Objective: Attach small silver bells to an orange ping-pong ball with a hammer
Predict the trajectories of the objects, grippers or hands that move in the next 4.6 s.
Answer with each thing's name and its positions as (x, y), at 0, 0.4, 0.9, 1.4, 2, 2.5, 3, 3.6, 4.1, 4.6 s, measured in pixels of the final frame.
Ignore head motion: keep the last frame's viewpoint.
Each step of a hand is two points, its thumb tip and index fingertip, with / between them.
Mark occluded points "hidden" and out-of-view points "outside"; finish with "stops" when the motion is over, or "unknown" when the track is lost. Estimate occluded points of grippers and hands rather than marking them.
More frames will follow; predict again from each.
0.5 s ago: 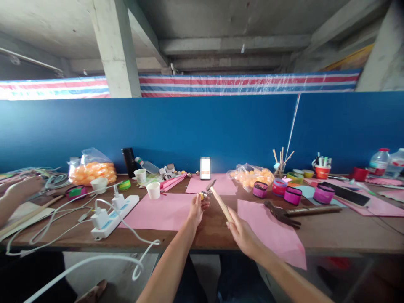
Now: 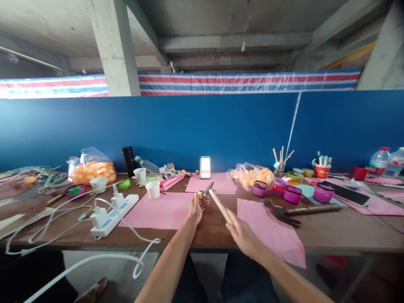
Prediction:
light wooden stick: (225, 212) (224, 212) (223, 211) (224, 212) (223, 213) (223, 213) (225, 212) (227, 212) (227, 213) (249, 205)
left hand: (198, 192)/(203, 195) (200, 192)/(204, 195) (199, 192)/(205, 197) (200, 194)/(204, 196) (198, 194)/(203, 194) (199, 193)/(203, 192) (201, 194)/(203, 190) (205, 195)/(204, 193) stops
right hand: (229, 222)/(225, 208) (228, 223)/(224, 207) (227, 223)/(223, 208) (229, 223)/(224, 208) (228, 223)/(223, 210) (227, 224)/(222, 210) (229, 224)/(225, 209) (230, 222)/(226, 209) (230, 222)/(226, 210) (256, 213)/(250, 202)

